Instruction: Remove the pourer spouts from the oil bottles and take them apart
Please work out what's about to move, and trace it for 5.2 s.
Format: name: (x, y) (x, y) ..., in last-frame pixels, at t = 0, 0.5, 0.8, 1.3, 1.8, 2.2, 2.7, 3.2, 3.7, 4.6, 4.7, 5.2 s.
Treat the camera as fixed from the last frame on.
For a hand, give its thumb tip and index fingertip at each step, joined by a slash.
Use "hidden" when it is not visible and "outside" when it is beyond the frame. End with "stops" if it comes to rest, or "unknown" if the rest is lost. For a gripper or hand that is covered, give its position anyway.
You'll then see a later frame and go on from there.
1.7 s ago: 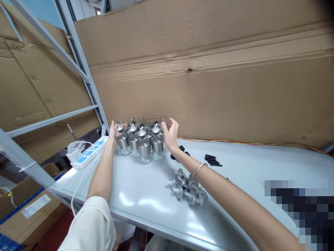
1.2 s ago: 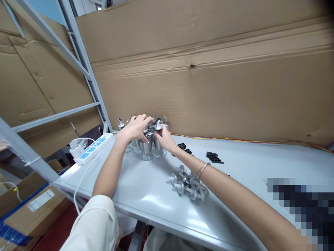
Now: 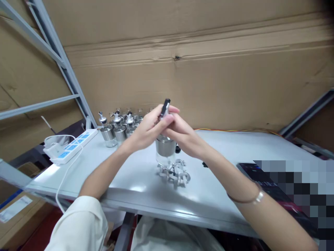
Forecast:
glass oil bottle with steel sleeve: (165, 146) (217, 205) (212, 201) (208, 202) (210, 204) (214, 208) (183, 151) (153, 136) (148, 137) stops
silver pourer spout body: (165, 114) (228, 174) (228, 177) (226, 175) (233, 177) (237, 171) (266, 173) (239, 166) (232, 166) (210, 187) (208, 189) (205, 195)
black spout lever: (165, 106) (230, 164) (237, 171) (231, 168) (244, 172) (252, 160) hidden hidden hidden (218, 181) (216, 184) (215, 193)
black rubber spout stopper: hidden hidden hidden hidden hidden (239, 182) (259, 172) (233, 165) (222, 165) (205, 192) (203, 193) hidden
left hand: (174, 117)/(178, 113) (262, 215)/(250, 165) (248, 227)/(229, 155) (238, 210)/(232, 201) (241, 211)/(231, 193) (246, 222)/(242, 212) (197, 129)/(191, 135) (157, 132)/(153, 128) (146, 126)/(149, 124) (229, 221)/(215, 210) (228, 219)/(215, 213) (230, 230)/(212, 226)
right hand: (160, 125)/(156, 115) (217, 178)/(213, 166) (210, 174)/(217, 175) (210, 181)/(218, 191) (216, 173)/(218, 187) (258, 159)/(232, 174) (292, 167)/(262, 164) (250, 163)/(247, 159) (234, 163)/(240, 161) (206, 185)/(206, 172) (204, 188)/(203, 173) (200, 202)/(200, 182)

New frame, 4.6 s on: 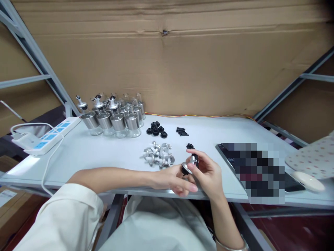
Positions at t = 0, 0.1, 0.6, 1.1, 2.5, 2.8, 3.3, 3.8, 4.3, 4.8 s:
silver pourer spout body: (188, 165) (187, 167) (184, 172) (183, 177) (184, 180) stops
black spout lever: (196, 160) (193, 162) (192, 170) (191, 175) (195, 165) (200, 152) (187, 137) (188, 137) (187, 134) (184, 135)
left hand: (200, 191)/(191, 183) (199, 189)/(190, 186) (199, 198)/(187, 196) (197, 206)/(190, 195) (198, 199)/(188, 189) (204, 202)/(189, 188) stops
right hand: (185, 164)/(186, 153) (183, 167)/(184, 154) (178, 178)/(180, 162) (176, 183)/(179, 173) (189, 156)/(189, 168) (186, 148)/(193, 151) (188, 134)/(185, 135) (193, 138)/(189, 137) (187, 137)/(185, 137) (189, 136)/(184, 138)

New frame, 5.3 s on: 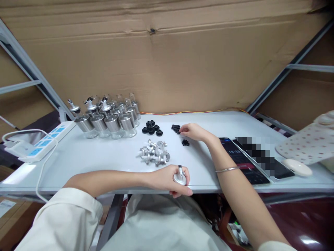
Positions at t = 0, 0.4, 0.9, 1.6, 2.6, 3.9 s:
silver pourer spout body: (180, 177) (182, 173) (182, 174) (186, 170) (186, 174) (186, 175)
small black spout tip cap: (180, 166) (179, 163) (184, 165) hidden (218, 161) hidden
left hand: (198, 197)/(186, 185) (194, 190)/(184, 171) (189, 189)/(188, 180) (198, 182)/(186, 182) (199, 187)/(193, 185) (196, 187)/(192, 184)
right hand: (182, 133)/(180, 133) (183, 132)/(181, 133) (185, 160)/(178, 167) (186, 159)/(187, 169) (192, 150)/(191, 160) (202, 153)/(196, 152)

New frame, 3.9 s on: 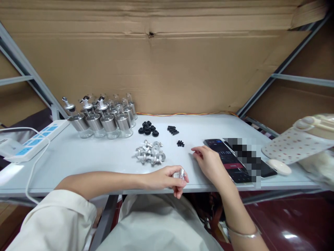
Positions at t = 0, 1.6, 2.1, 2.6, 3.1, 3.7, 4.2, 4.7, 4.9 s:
silver pourer spout body: (181, 174) (181, 175) (162, 131) (175, 153) (188, 166) (182, 160) (178, 158) stops
black rubber spout stopper: hidden hidden (158, 135) (169, 155) (187, 165) (182, 157) (176, 155) stops
left hand: (190, 186)/(186, 183) (191, 183)/(189, 179) (168, 139)/(166, 133) (177, 165)/(179, 150) (193, 173)/(185, 163) (177, 160)/(181, 161) (173, 155)/(174, 156) stops

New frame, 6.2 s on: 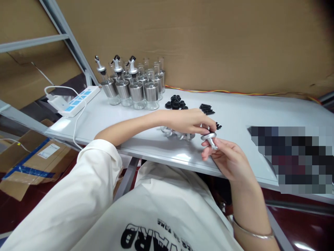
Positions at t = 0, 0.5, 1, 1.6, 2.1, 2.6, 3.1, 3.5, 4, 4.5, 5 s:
silver pourer spout body: (210, 139) (216, 137) (217, 143) (216, 130) (215, 133) (223, 131) (224, 129) (223, 129) (224, 129) (196, 126) (192, 125)
black rubber spout stopper: (208, 131) (214, 132) (216, 138) (213, 128) (211, 129) (206, 90) (186, 91) (188, 102) stops
left hand: (208, 134)/(210, 141) (214, 137)/(212, 134) (224, 142)/(204, 136) (218, 119)/(200, 129) (224, 121)/(199, 124) (223, 77)/(200, 91) (184, 92)/(188, 92) (184, 101)/(188, 103) (181, 104)/(187, 105) (182, 101)/(187, 104) unknown
right hand: (212, 141)/(205, 147) (218, 138)/(212, 146) (218, 143)/(209, 149) (214, 135)/(211, 133) (218, 131)/(217, 146) (226, 132)/(217, 141) (225, 131)/(215, 137) (225, 131)/(216, 137) (223, 132)/(218, 138) (201, 131)/(197, 132) (196, 136)/(192, 132)

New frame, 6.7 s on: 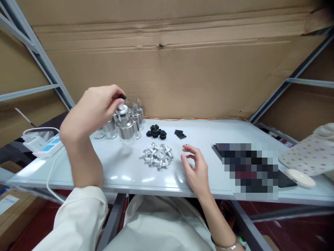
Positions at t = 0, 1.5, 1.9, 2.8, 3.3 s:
steel-sleeved glass oil bottle with pourer: (126, 129) (188, 175) (187, 164) (184, 177) (185, 178)
left hand: (123, 99)/(123, 98) (212, 167)/(216, 157) (208, 167)/(199, 139) (201, 180)/(198, 178) (208, 187)/(202, 177)
right hand: (184, 155)/(184, 148) (185, 163)/(188, 157) (209, 152)/(213, 137) (184, 145)/(186, 164) (192, 135)/(191, 155)

